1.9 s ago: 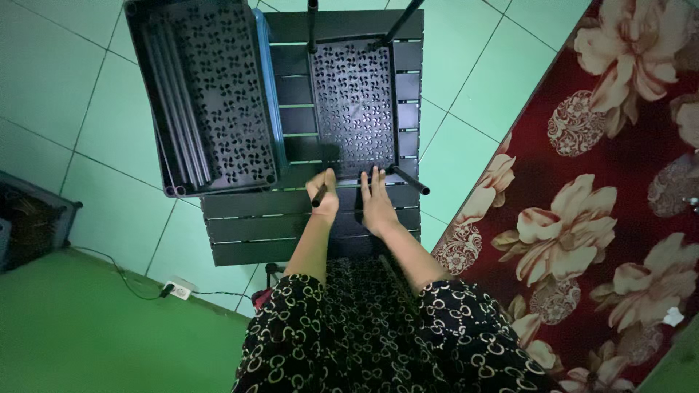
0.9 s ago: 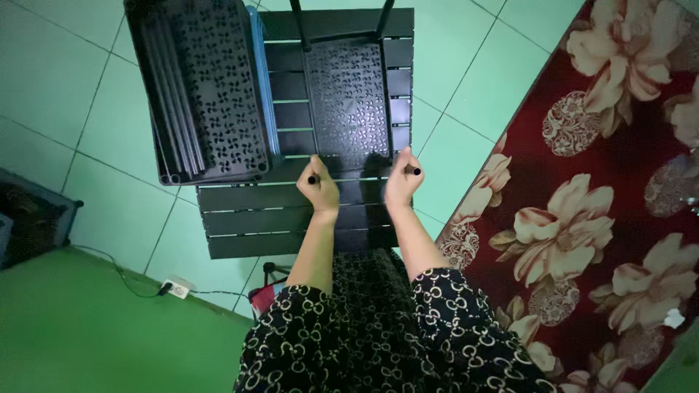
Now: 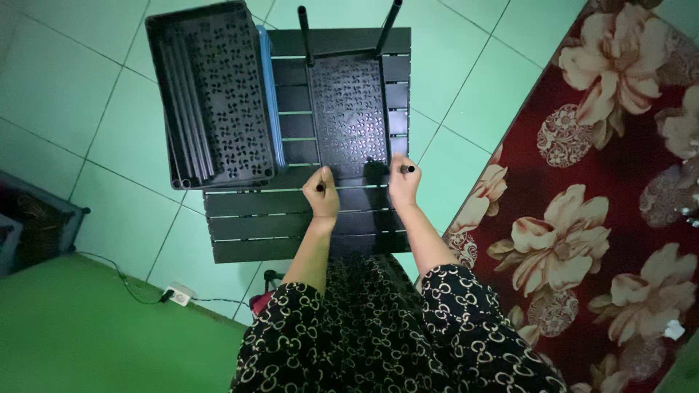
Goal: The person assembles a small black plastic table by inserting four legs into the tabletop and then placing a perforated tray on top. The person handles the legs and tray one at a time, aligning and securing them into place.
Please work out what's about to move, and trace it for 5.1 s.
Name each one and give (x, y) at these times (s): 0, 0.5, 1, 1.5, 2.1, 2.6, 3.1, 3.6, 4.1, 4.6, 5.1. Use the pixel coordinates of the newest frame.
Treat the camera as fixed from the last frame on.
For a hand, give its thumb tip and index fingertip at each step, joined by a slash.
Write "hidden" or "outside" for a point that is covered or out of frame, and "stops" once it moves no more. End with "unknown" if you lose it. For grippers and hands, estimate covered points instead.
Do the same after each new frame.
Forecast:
black tabletop with four legs: (351, 114) (340, 113) (352, 132) (360, 135) (359, 118) (368, 126) (357, 110) (351, 133) (345, 136) (336, 127) (338, 125)
left hand: (327, 167)/(325, 184) (325, 188)/(294, 170) (319, 189)/(288, 167) (324, 193)/(318, 165) (324, 188)/(314, 173) (364, 179)/(345, 152) (373, 193)/(371, 185) (339, 191)/(343, 195) (366, 219)/(363, 200) (322, 202)/(331, 181) (319, 206)/(332, 180)
right hand: (396, 155)/(397, 172) (382, 175)/(382, 162) (353, 197)/(360, 197) (334, 197)/(341, 196) (354, 178)/(364, 172) (435, 158)/(434, 159) (375, 199)/(384, 186) (412, 185)/(430, 173) (366, 216)/(367, 210) (338, 212)/(339, 207) (335, 211)/(337, 206)

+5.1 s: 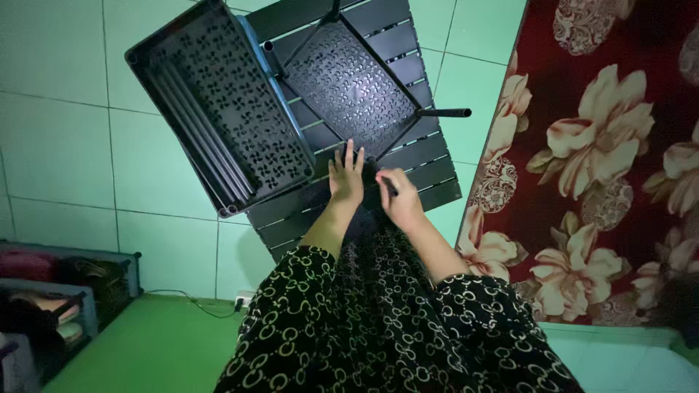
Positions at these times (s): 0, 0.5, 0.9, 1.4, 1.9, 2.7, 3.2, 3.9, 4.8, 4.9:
black tabletop with four legs: (352, 86) (356, 85) (354, 82) (378, 70) (402, 67) (400, 64) (382, 64) stops
black perforated tray: (221, 107) (221, 107) (221, 107) (221, 107) (221, 107) (221, 107) (221, 107) (260, 76) stops
bunch of black plastic rods: (201, 131) (201, 131) (201, 131) (201, 131) (201, 131) (201, 131) (201, 131) (201, 131) (228, 95) (228, 95)
left hand: (355, 178)/(360, 148) (355, 179)/(362, 149) (388, 169)/(358, 145) (388, 139)/(390, 156) (390, 132)/(390, 156) (399, 127)/(394, 149) (404, 153)/(365, 131) (277, 140)/(246, 134) (288, 136)/(252, 127) (291, 136)/(254, 126)
right hand: (381, 180)/(381, 175) (376, 177)/(376, 169) (402, 174)/(417, 150) (463, 99)/(461, 114) (467, 111)/(465, 128) (460, 115)/(464, 125) (445, 118)/(453, 93) (407, 160)/(407, 159) (330, 111)/(336, 111) (330, 110)/(335, 110)

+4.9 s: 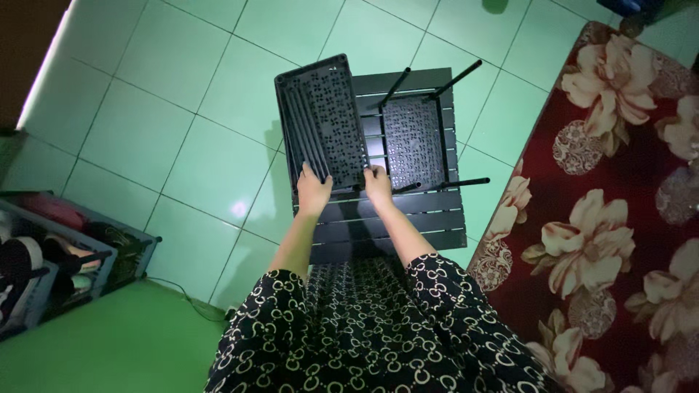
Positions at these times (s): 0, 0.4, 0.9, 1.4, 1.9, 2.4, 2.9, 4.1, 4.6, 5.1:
black perforated tray: (322, 126) (341, 123) (398, 109) (423, 108) (412, 107) (434, 96) (432, 110) (431, 111) (426, 111) (424, 110)
bunch of black plastic rods: (303, 130) (318, 122) (289, 109) (275, 135) (320, 140) (343, 161) stops
left hand: (329, 177)/(303, 162) (340, 169)/(309, 156) (315, 164)/(310, 156) (296, 182)/(288, 169) (326, 173)/(303, 157) (358, 152)/(367, 141) (399, 173)/(390, 147) (397, 189)/(389, 178) (392, 185)/(386, 174) (389, 187)/(387, 176)
right hand: (365, 166)/(369, 168) (378, 189)/(379, 180) (421, 188)/(421, 179) (446, 185)/(442, 177) (443, 185)/(434, 173) (467, 182)/(463, 162) (483, 153)/(482, 148) (473, 145)/(469, 148) stops

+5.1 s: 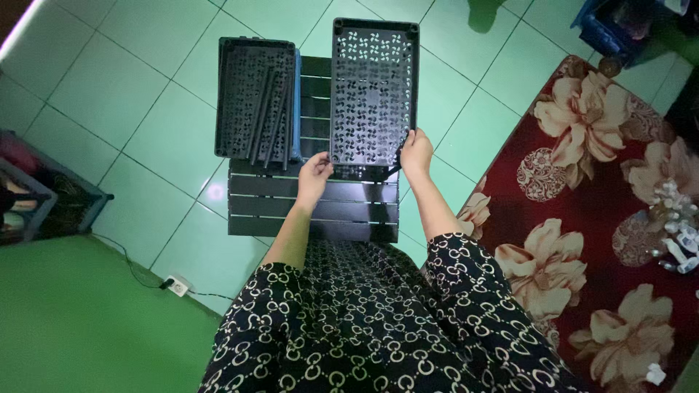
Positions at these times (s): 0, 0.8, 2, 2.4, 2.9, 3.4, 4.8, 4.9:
left hand: (332, 166)/(332, 155) (334, 167)/(332, 156) (333, 168)/(331, 157) (333, 166)/(336, 158) (335, 167)/(338, 156) (333, 166)/(337, 157) (333, 157)/(324, 132) (333, 157)/(325, 132)
right hand: (413, 130)/(410, 133) (414, 131)/(411, 134) (413, 130)/(411, 133) (413, 130)/(411, 133) (411, 131)/(410, 132) (413, 132)/(411, 136) (403, 170)/(400, 158) (412, 164)/(402, 158)

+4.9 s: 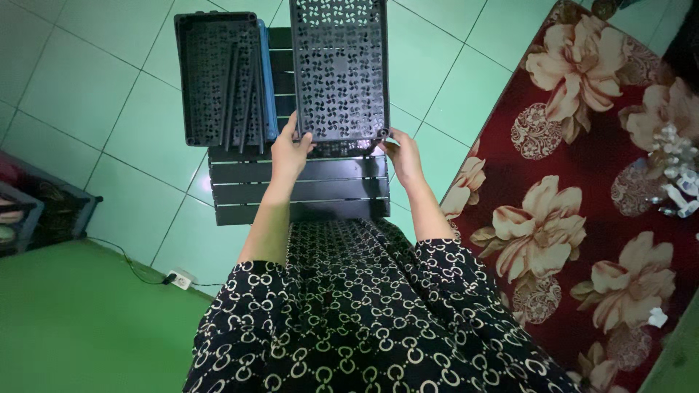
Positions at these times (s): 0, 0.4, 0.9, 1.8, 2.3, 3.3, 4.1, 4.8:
black perforated tray: (341, 67) (342, 66) (341, 68) (341, 66) (338, 73) (328, 128) (346, 168) (348, 165)
left hand: (309, 135)/(297, 109) (310, 136)/(298, 110) (310, 137)/(298, 112) (304, 136)/(299, 131) (304, 138)/(298, 135) (374, 164)/(350, 155) (397, 146)/(388, 134) (401, 141)/(393, 130)
right hand: (394, 135)/(383, 129) (388, 131)/(383, 131) (385, 132)/(380, 133) (383, 132)/(383, 131) (379, 134)/(380, 133) (397, 94)/(391, 84) (376, 104)/(369, 90) (383, 90)/(373, 76)

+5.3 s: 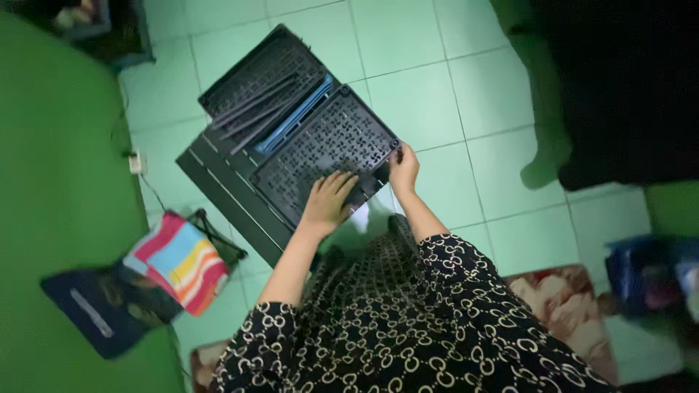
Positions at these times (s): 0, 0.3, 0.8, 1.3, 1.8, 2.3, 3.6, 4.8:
black perforated tray: (325, 156) (326, 157) (324, 154) (322, 153) (321, 151) (322, 158) (381, 138) (363, 128)
left hand: (352, 209)/(357, 176) (338, 206)/(354, 181) (329, 205)/(350, 181) (333, 204)/(350, 178) (335, 209)/(350, 179) (343, 209)/(347, 179) (312, 177)/(293, 153) (330, 89)/(338, 62)
right hand: (396, 152)/(400, 142) (397, 153)/(404, 143) (396, 149)/(402, 136) (400, 146)/(395, 136) (397, 132)/(392, 140) (394, 138)/(392, 144) (385, 157)/(396, 143) (315, 120)/(338, 112)

